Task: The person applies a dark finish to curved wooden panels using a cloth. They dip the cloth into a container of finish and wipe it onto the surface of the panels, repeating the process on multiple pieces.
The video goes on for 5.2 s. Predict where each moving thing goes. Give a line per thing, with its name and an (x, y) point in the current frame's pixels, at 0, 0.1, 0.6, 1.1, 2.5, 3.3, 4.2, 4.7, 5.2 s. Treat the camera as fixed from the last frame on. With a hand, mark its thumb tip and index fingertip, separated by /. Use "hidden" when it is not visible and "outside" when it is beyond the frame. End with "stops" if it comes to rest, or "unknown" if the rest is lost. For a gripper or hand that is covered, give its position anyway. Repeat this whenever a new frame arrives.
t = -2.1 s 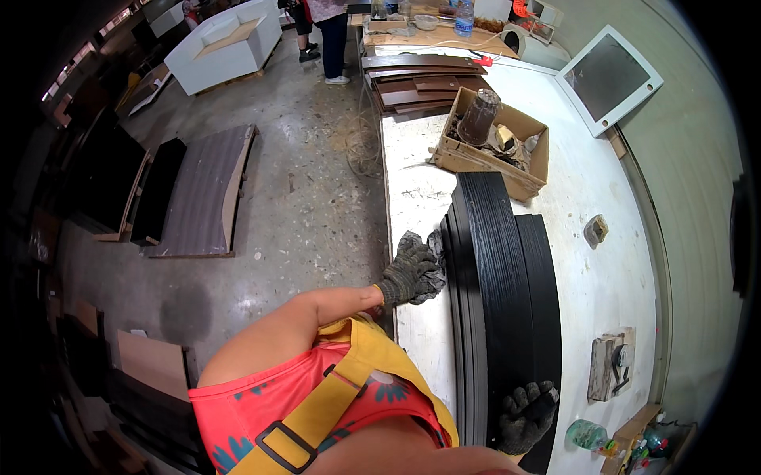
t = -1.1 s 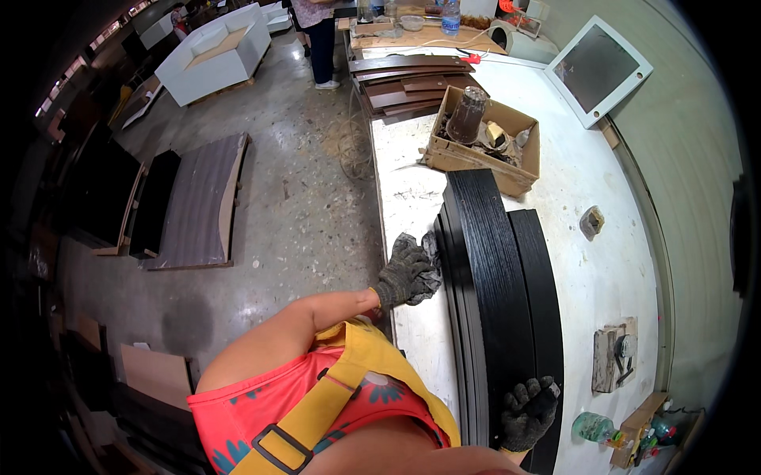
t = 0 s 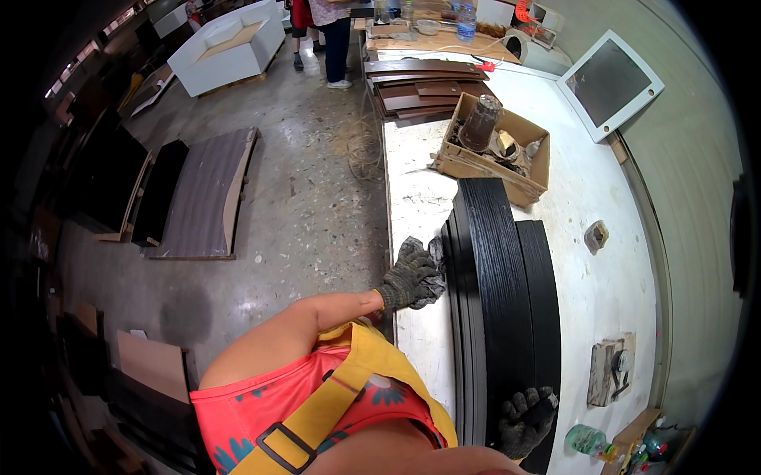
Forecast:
crumpled gray cloth: (434, 273) (435, 273) (416, 275) (518, 241) (503, 198) (515, 338) (505, 340) stops
small gray sanding block: (546, 407) (546, 407) (545, 408) (546, 408) (544, 403) (547, 407) (575, 314) (522, 194) (512, 170)
left hand: (428, 293)/(435, 272) (428, 292)/(435, 272) (419, 263)/(423, 257) (501, 231)/(510, 196) (501, 204)/(503, 178) (501, 346)/(528, 328) (490, 350)/(523, 334) stops
right hand: (551, 404)/(548, 390) (551, 404)/(548, 390) (552, 406)/(548, 393) (552, 406)/(548, 389) (553, 401)/(547, 387) (553, 403)/(548, 390) (565, 333)/(574, 313) (521, 202)/(523, 193) (503, 170)/(521, 167)

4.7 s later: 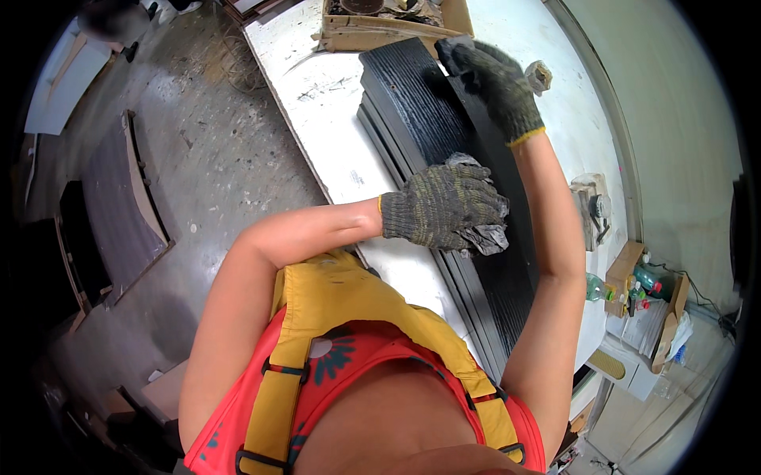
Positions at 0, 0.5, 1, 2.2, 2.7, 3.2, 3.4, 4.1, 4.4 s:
crumpled gray cloth: (484, 232) (487, 233) (484, 236) (415, 48) (402, 73) (363, 92) (379, 88) (406, 70) (388, 79)
small gray sanding block: (452, 51) (425, 23) (329, 87) hidden hidden hidden hidden hidden hidden
left hand: (471, 241)/(501, 218) (474, 245)/(504, 218) (479, 246)/(502, 214) (401, 69)/(410, 58) (309, 63)/(323, 86) (285, 131)/(303, 139) (255, 93)/(278, 115) (415, 69)/(415, 55) (396, 84)/(388, 56)
right hand: (455, 62)/(452, 50) (413, 26)/(434, 18) (321, 87)/(336, 70) (511, 120)/(503, 103) (487, 115)/(482, 117) (473, 121)/(478, 138) (464, 116)/(465, 123) (483, 114)/(477, 107) (484, 119)/(478, 111)

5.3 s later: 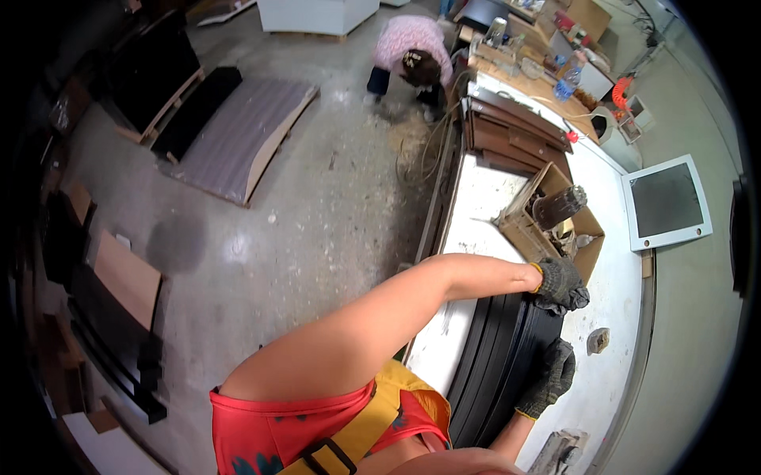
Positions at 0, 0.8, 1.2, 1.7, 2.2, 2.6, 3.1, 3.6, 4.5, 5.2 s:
crumpled gray cloth: (556, 303) (519, 286) (534, 361) (524, 361) (510, 366) (506, 368) (503, 366) (504, 366) (502, 353) (481, 392)
small gray sanding block: hidden hidden (576, 356) (574, 364) (577, 293) (574, 282) (573, 284) (562, 351) (525, 445) (499, 470)
left hand: (571, 302)/(570, 291) (526, 295)/(542, 277) (523, 371)/(544, 356) (515, 372)/(539, 360) (501, 374)/(527, 369) (498, 372)/(521, 372) (492, 366)/(517, 364) (492, 369)/(517, 366) (487, 358)/(512, 355) (470, 396)/(493, 391)
right hand: (561, 352)/(561, 343) (559, 348)/(559, 341) (578, 364)/(578, 349) (569, 370)/(576, 357) (573, 288)/(582, 293) (579, 276)/(576, 287) (578, 279)/(575, 286) (555, 343)/(563, 350) (515, 440)/(528, 442) (497, 470)/(506, 472)

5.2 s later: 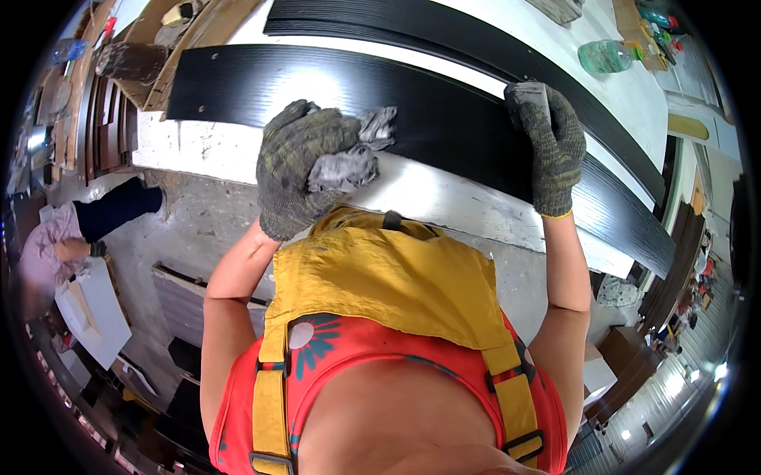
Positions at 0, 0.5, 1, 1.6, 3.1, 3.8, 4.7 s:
crumpled gray cloth: (351, 157) (350, 169) (357, 167) (352, 160) (357, 175) (373, 170) (377, 164)
small gray sanding block: (529, 101) (534, 117) (516, 98) (499, 83) (284, 38) (196, 37) (201, 25)
left hand: (357, 175)/(351, 135) (347, 172)/(348, 151) (352, 171)/(351, 150) (350, 161)/(349, 144) (346, 180)/(349, 168) (357, 188)/(370, 164) (361, 186)/(373, 158)
right hand: (527, 107)/(540, 87) (525, 130)/(533, 104) (510, 110)/(513, 87) (493, 95)/(492, 73) (297, 50)/(273, 40) (193, 45)/(181, 35) (196, 32)/(192, 19)

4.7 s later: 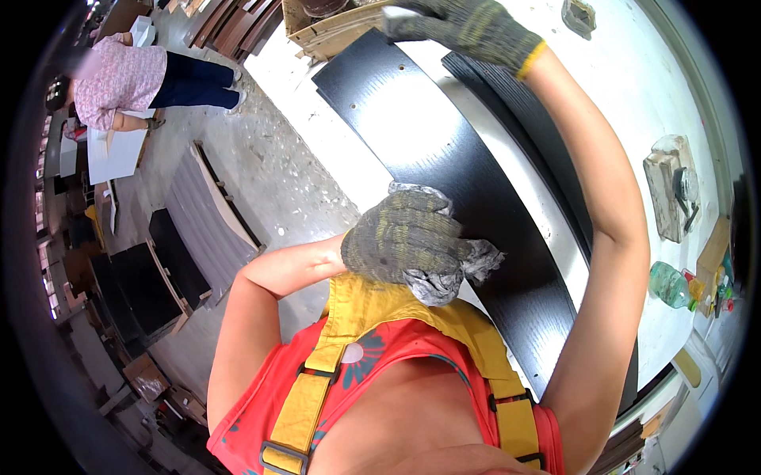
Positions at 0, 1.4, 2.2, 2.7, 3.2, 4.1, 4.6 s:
crumpled gray cloth: (449, 268) (438, 257) (433, 233) (491, 325) (493, 333) (485, 330) (486, 331)
small gray sanding block: (403, 20) (533, 173) (581, 297) (604, 366) (592, 374) (577, 290) (583, 317)
left hand: (424, 273)/(451, 265) (425, 260)/(439, 252) (435, 239)/(447, 221) (473, 326)/(513, 320) (481, 325)/(507, 336) (480, 321)/(505, 334) (478, 319)/(505, 332)
right hand: (396, 27)/(398, 3) (539, 189)/(527, 157) (582, 308)/(589, 279) (597, 370)/(617, 358) (590, 367)/(600, 371) (569, 291)/(580, 287) (573, 311)/(589, 306)

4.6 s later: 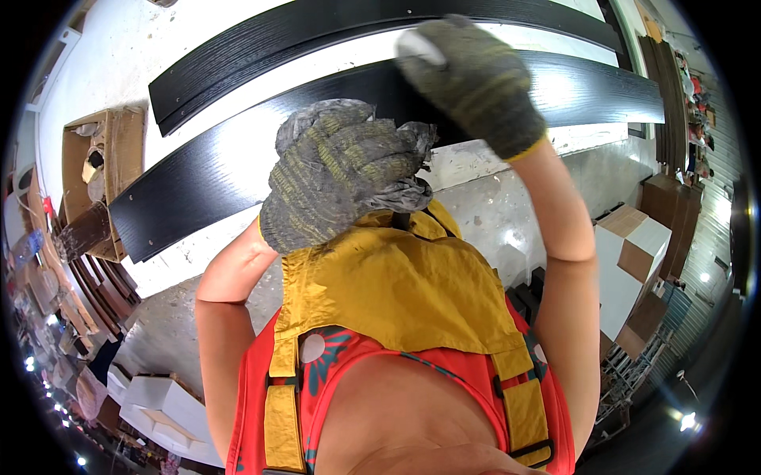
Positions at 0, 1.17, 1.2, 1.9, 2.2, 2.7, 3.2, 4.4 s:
crumpled gray cloth: (398, 176) (384, 173) (385, 171) (375, 155) (444, 136) (471, 144) (466, 151) (475, 164)
small gray sanding block: (419, 50) (485, 42) (461, 41) (564, 58) (556, 50) (568, 61) (565, 57) (457, 33)
left hand: (380, 181)/(409, 154) (372, 186)/(389, 155) (372, 186)/(387, 154) (401, 170)/(402, 127) (455, 155)/(453, 114) (474, 166)/(473, 124) (449, 162)/(479, 135) (473, 173)/(490, 146)
right hand: (405, 62)/(407, 40) (486, 46)/(494, 40) (463, 48)/(469, 40) (556, 61)/(564, 58) (548, 54)/(554, 48) (560, 69)/(567, 60) (573, 60)/(562, 47) (449, 40)/(451, 26)

